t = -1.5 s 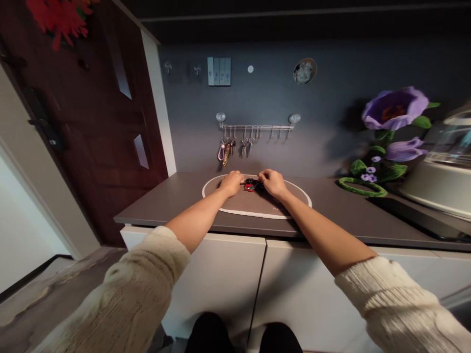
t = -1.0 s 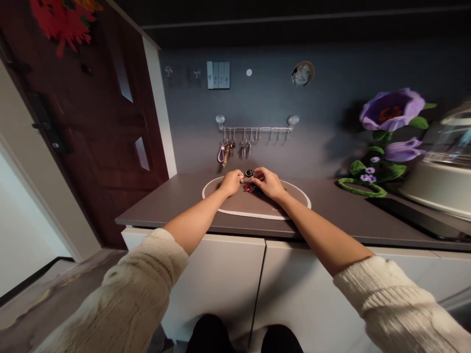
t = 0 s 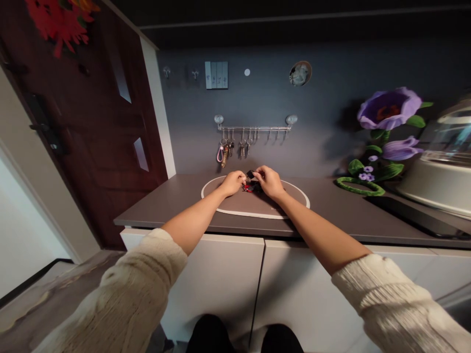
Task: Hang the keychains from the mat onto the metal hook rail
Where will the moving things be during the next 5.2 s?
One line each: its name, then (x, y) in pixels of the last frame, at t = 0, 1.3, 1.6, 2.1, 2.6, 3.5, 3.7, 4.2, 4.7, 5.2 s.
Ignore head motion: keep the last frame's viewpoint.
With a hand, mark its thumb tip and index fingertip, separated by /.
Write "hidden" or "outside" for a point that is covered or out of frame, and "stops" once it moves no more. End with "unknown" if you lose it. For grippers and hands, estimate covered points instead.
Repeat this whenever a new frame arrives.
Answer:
small black key on a ring: (250, 176) (258, 177) (258, 174) (260, 146) (256, 141) (255, 148) stops
left hand: (244, 178)/(246, 183) (246, 176)/(246, 179) (245, 175)/(246, 178) (246, 175)/(246, 179) (246, 175)/(247, 180) (246, 176)/(247, 179) (246, 176)/(247, 179) (245, 179)/(246, 181) (250, 188)/(249, 188) (247, 189)/(248, 191)
right hand: (255, 173)/(254, 174) (259, 169)/(255, 169) (260, 166)/(256, 166) (263, 140)/(261, 140) (260, 136)/(257, 135) (258, 143)/(258, 143) (258, 145)/(258, 145) (260, 159)/(260, 160) (261, 178)/(259, 179) (259, 181)/(256, 181)

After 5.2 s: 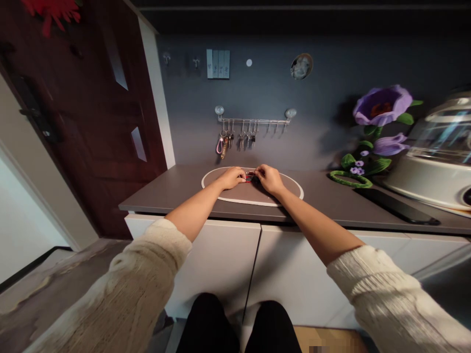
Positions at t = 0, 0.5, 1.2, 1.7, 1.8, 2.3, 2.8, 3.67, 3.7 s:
red keychain: (249, 176) (248, 176) (246, 175) (247, 176) (247, 175) (249, 175) (256, 166) (261, 139) (261, 139)
left hand: (246, 180)/(247, 182) (246, 171)/(246, 173) (248, 165)/(248, 165) (250, 165)/(251, 165) (249, 165)/(250, 165) (250, 164)/(250, 164) (246, 168)/(246, 174) stops
right hand: (257, 172)/(254, 172) (256, 172)/(254, 173) (251, 168)/(248, 170) (250, 167)/(248, 168) (250, 166)/(249, 168) (253, 163)/(252, 166) (260, 154)/(260, 157) (265, 129)/(264, 131) (264, 129)/(263, 131)

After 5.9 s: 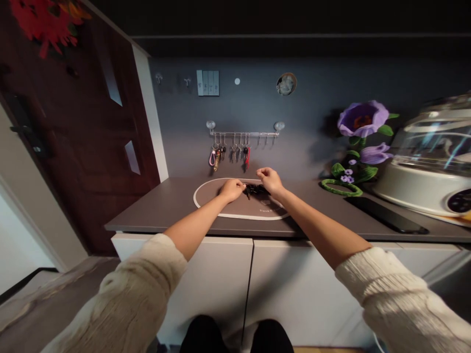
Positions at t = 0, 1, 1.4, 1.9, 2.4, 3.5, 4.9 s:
black keys with brown leather fob: (258, 192) (254, 194) (252, 192) (248, 186) (248, 183) (253, 185) (251, 186)
left hand: (246, 185)/(244, 190) (250, 188)/(248, 193) (248, 181)/(245, 183) (245, 176)/(245, 177) (248, 173)/(246, 174) (250, 178)/(253, 178) (246, 176)/(248, 178)
right hand: (258, 173)/(257, 173) (260, 182)/(256, 181) (261, 181)/(257, 180) (259, 180)/(256, 180) (253, 180)/(249, 180) (256, 177)/(256, 179) (252, 179)/(252, 180)

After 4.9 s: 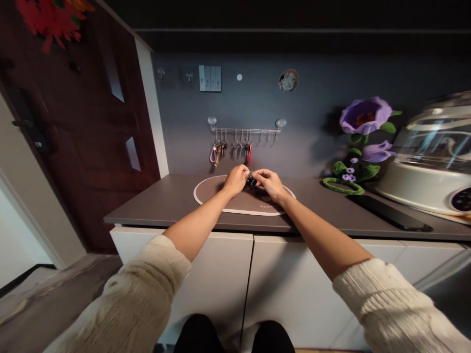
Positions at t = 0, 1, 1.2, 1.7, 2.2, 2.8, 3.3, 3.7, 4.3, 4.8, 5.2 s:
black keys with brown leather fob: (252, 181) (252, 180) (253, 178) (268, 166) (269, 152) (263, 154) (262, 154) stops
left hand: (246, 172)/(249, 174) (247, 170)/(249, 172) (246, 168)/(249, 171) (248, 173)/(249, 177) (248, 175)/(249, 179) (247, 174)/(248, 178) (246, 174)/(247, 178) (244, 173)/(245, 176) (238, 174)/(241, 176) (244, 183)/(248, 183) (245, 186)/(247, 188)
right hand: (253, 174)/(253, 176) (253, 173)/(253, 174) (256, 169)/(256, 171) (267, 149)/(269, 152) (270, 138)/(271, 139) (265, 140)/(265, 142) (263, 143)/(263, 146) (268, 146)/(267, 144) (264, 171)/(262, 170) (260, 183)/(258, 184) (260, 184)/(258, 185)

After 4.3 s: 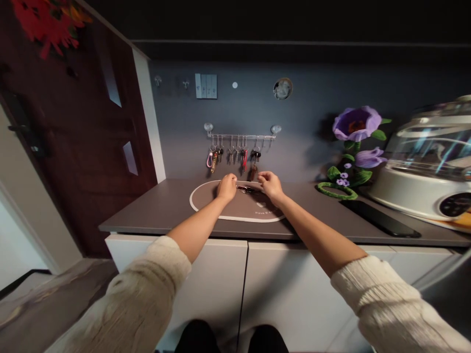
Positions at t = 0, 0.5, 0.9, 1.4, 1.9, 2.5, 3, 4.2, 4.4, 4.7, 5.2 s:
dark keys with metal clip: (249, 189) (248, 190) (249, 189) (249, 189) (247, 188) (246, 189) (248, 187) (262, 160) stops
left hand: (234, 180)/(237, 181) (240, 188)/(244, 188) (241, 191)/(243, 194) (243, 190)/(244, 194) (243, 185)/(244, 188) (244, 182)/(245, 185) (245, 181)/(247, 183) (243, 183)/(244, 187) stops
right hand: (259, 177)/(257, 175) (256, 188)/(253, 189) (256, 189)/(253, 190) (256, 188)/(253, 189) (251, 185)/(249, 186) (248, 187)/(249, 190) (250, 186)/(252, 187) (264, 153)/(267, 157) (266, 147)/(268, 151) (267, 149)/(268, 147) (266, 152)/(267, 152)

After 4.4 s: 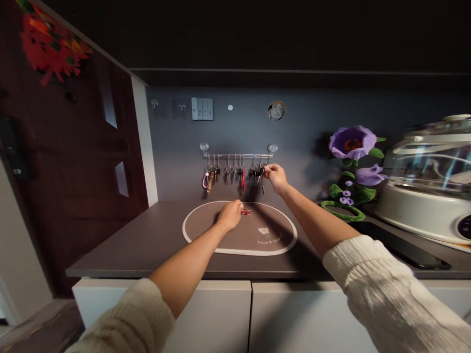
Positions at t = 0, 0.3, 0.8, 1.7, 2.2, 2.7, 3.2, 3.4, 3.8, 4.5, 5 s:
left hand: (241, 205)/(242, 210) (241, 204)/(243, 210) (241, 205)/(243, 209) (236, 202)/(238, 205) (232, 201)/(234, 203) (236, 209)/(233, 206) (234, 206)/(235, 209) (234, 205)/(237, 208) (237, 205)/(242, 208) stops
right hand: (264, 166)/(266, 169) (265, 168)/(265, 166) (264, 170)/(264, 170) (256, 188)/(255, 186) (251, 208)/(249, 209) (250, 210)/(249, 212) (251, 210)/(248, 212) (250, 208)/(248, 208) (247, 206)/(246, 206) (245, 207)/(245, 210) (251, 202)/(252, 205)

